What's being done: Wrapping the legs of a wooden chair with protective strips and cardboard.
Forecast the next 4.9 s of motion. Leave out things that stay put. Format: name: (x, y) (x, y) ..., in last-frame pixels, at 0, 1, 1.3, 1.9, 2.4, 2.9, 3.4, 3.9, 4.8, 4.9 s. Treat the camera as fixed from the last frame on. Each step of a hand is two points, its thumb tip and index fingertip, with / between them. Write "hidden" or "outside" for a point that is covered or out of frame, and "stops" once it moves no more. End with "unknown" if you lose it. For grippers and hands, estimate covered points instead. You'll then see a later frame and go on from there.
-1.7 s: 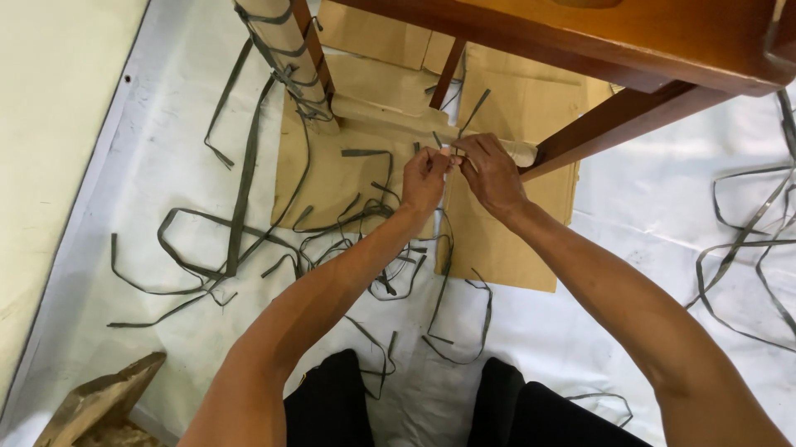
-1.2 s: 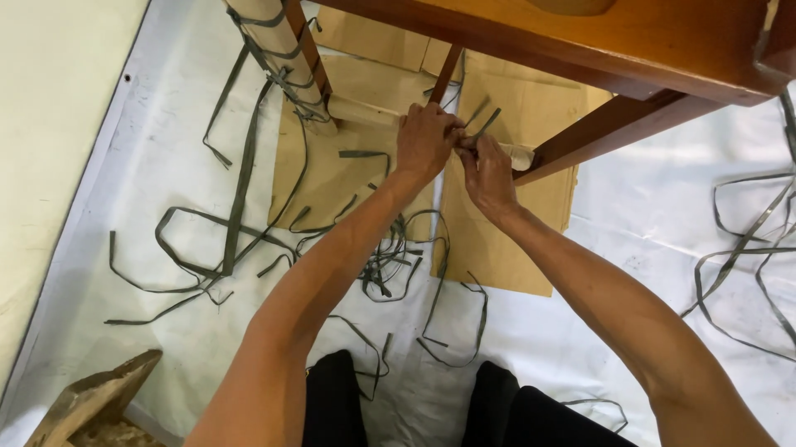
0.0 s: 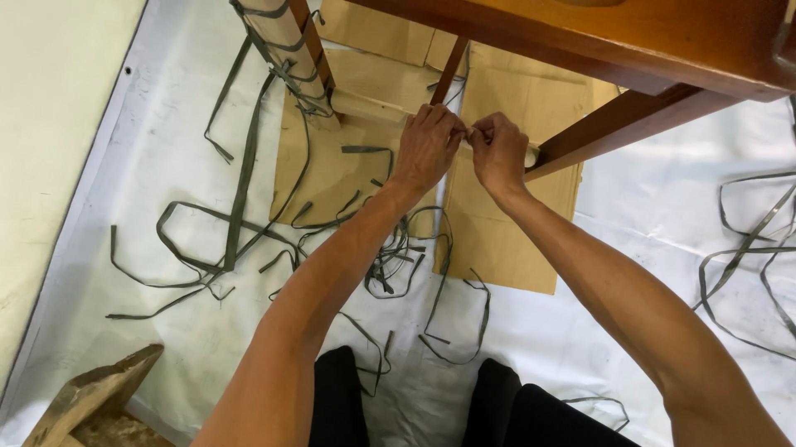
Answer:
left hand: (459, 133)/(459, 132) (455, 138)/(457, 135) (456, 139)/(454, 135) (454, 137)/(453, 139) (452, 138)/(450, 137) (454, 139)/(455, 137) (452, 141)/(457, 123) (446, 146)/(443, 125) (446, 149)/(443, 143) (445, 151)/(444, 145)
right hand: (470, 133)/(475, 132) (474, 138)/(468, 137) (465, 141)/(465, 138) (464, 139)/(464, 139) (465, 139)/(463, 139) (464, 145)/(461, 141) (479, 136)/(474, 134) (485, 134)/(484, 131) (495, 115)/(497, 123) (497, 113)/(498, 121)

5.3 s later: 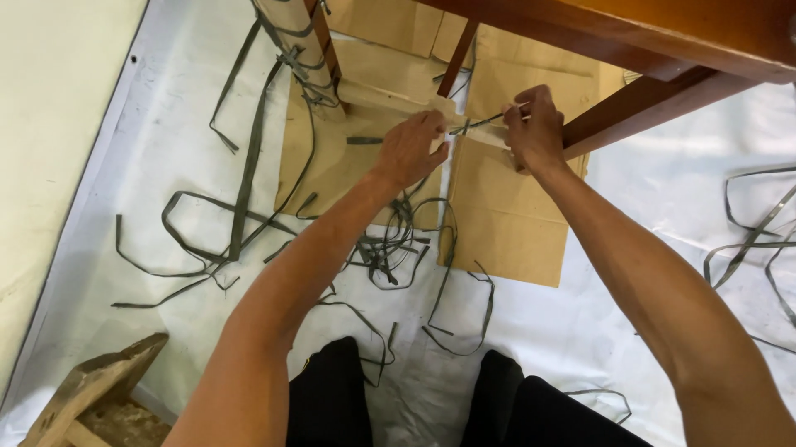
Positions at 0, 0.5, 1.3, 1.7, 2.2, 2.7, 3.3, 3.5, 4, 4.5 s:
dark rubber strip: (435, 199) (435, 199) (424, 205) (450, 175) (458, 162) (526, 130) (507, 148) (499, 144) (485, 146) (482, 148)
tangled bunch of dark rubber strips: (387, 242) (381, 243) (352, 238) (331, 239) stops
left hand: (444, 144)/(439, 132) (420, 211)/(409, 206) (402, 168)/(387, 175) (431, 180)/(434, 191) (462, 178)/(465, 202) (457, 197)/(460, 199) (467, 166)/(460, 132) (481, 157)/(473, 137) (473, 164)/(480, 169) (479, 159)/(478, 159)
right hand: (510, 106)/(517, 101) (452, 218)/(460, 207) (446, 221)/(440, 213) (472, 183)/(471, 181) (458, 159)/(452, 165) (552, 64)/(550, 55) (499, 127)/(488, 132) (502, 131)/(492, 138) (508, 126)/(513, 139) (490, 123)/(511, 140)

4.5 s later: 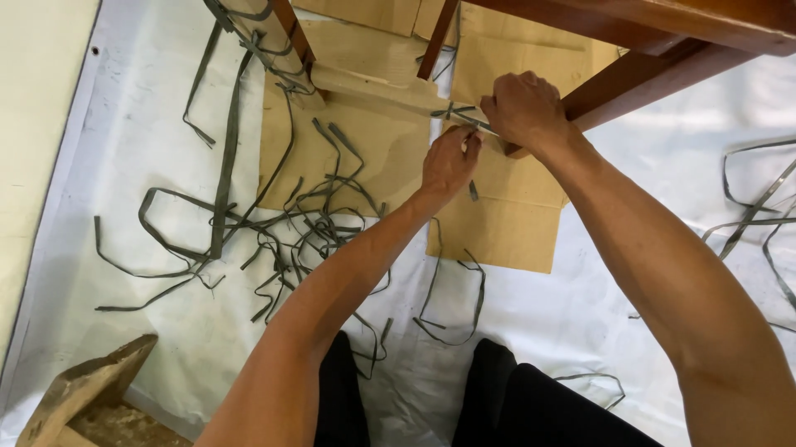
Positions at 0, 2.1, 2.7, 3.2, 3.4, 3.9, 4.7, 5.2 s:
dark rubber strip: (481, 127) (496, 125) (501, 99) (497, 109) (493, 111) (498, 115) (498, 107) (496, 86)
left hand: (478, 138)/(478, 138) (507, 100)/(498, 100) (497, 102)/(491, 96) (485, 111)/(486, 109) (485, 138)/(486, 131) (466, 157)/(475, 144) (486, 132)/(489, 123) (496, 64)/(501, 70)
right hand: (489, 99)/(512, 117) (487, 145)/(483, 147) (508, 119)/(503, 100) (498, 88)/(499, 90) (505, 84)/(502, 91) (513, 80)/(512, 82) (502, 100)/(497, 101) (503, 99)/(501, 114)

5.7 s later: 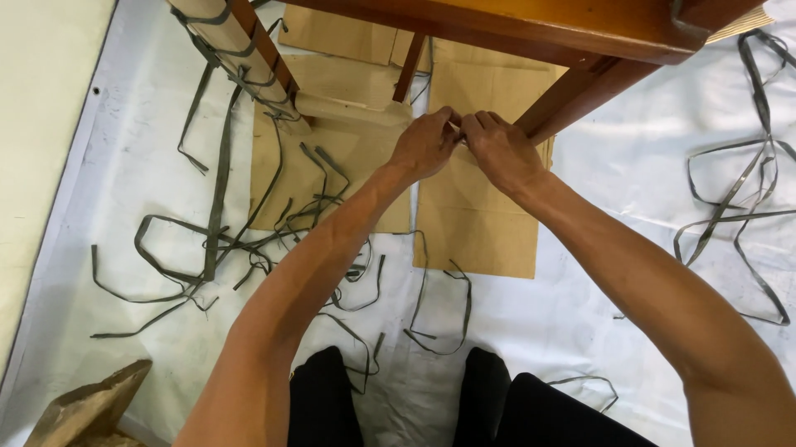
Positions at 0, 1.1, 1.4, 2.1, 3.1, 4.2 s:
dark rubber strip: (458, 132) (467, 130) (468, 134) (469, 129) (471, 130) (481, 125)
left hand: (452, 139)/(460, 126) (452, 163)/(453, 158) (450, 164)/(458, 156) (455, 159)/(457, 161) (468, 130)/(468, 125) (471, 127)/(466, 126)
right hand: (476, 134)/(468, 131) (487, 101)/(486, 102) (483, 95)/(485, 95) (480, 156)/(475, 143) (472, 139)/(468, 143) (483, 121)/(490, 123)

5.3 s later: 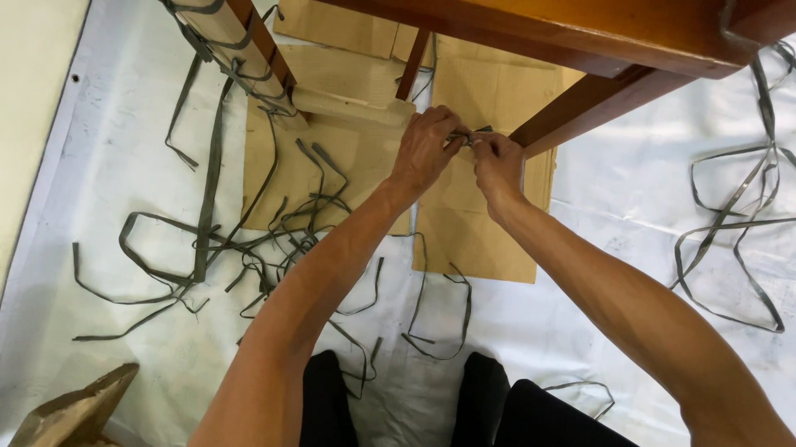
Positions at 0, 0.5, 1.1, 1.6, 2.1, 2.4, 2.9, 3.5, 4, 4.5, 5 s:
dark rubber strip: (469, 137) (467, 137) (468, 139) (470, 138) (471, 139) (472, 141) (468, 144) (470, 150) (450, 154) stops
dark rubber strip: (464, 335) (464, 335) (464, 335) (464, 335) (464, 335) (464, 335) (464, 335) (464, 335) (464, 335) (464, 335) (439, 318)
tangled bunch of dark rubber strips: (292, 240) (292, 240) (292, 240) (292, 240) (292, 240) (292, 240) (292, 240) (292, 240) (292, 240) (292, 240) (301, 286)
left hand: (462, 136)/(463, 135) (462, 134)/(465, 135) (462, 142)/(461, 141) (464, 139)/(460, 139) (465, 140)/(462, 136) (461, 142)/(462, 129) (455, 141)/(459, 130) (449, 135)/(462, 127) (379, 171)/(389, 157) (310, 250)/(304, 240) (313, 253)/(314, 238)
right hand: (478, 143)/(470, 143) (473, 142)/(471, 140) (473, 144)/(469, 142) (476, 142)/(471, 142) (476, 143)/(470, 144) (484, 144)/(481, 147) (488, 158)/(483, 157) (487, 164)/(485, 165) (456, 235)/(459, 230) (435, 275)/(438, 262) (429, 238)/(430, 236)

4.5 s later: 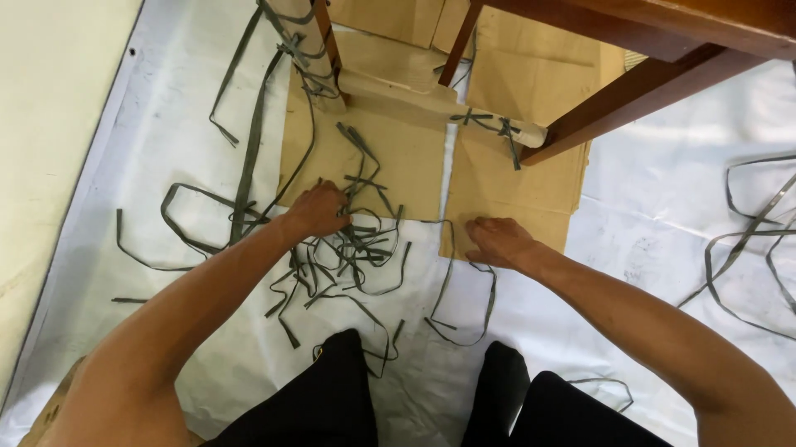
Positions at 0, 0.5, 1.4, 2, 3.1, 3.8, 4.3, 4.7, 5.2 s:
dark rubber strip: (486, 323) (477, 293) (443, 175) (530, 99) (425, 108) (426, 104) (432, 91) (423, 97) (431, 83)
left hand: (353, 218)/(346, 208) (358, 219)/(357, 205) (412, 131)/(424, 153) (375, 128)/(385, 144) (415, 128)/(422, 134) (404, 146)/(403, 154) (409, 131)/(401, 148) (413, 88)/(408, 115) (397, 69)/(412, 74)
right hand: (473, 252)/(476, 239) (473, 213)/(473, 212) (442, 155)/(439, 176) (527, 45)/(513, 57) (429, 99)/(439, 102) (444, 71)/(437, 79) (432, 81)/(428, 83) (423, 101)/(417, 101) (426, 89)/(430, 106)

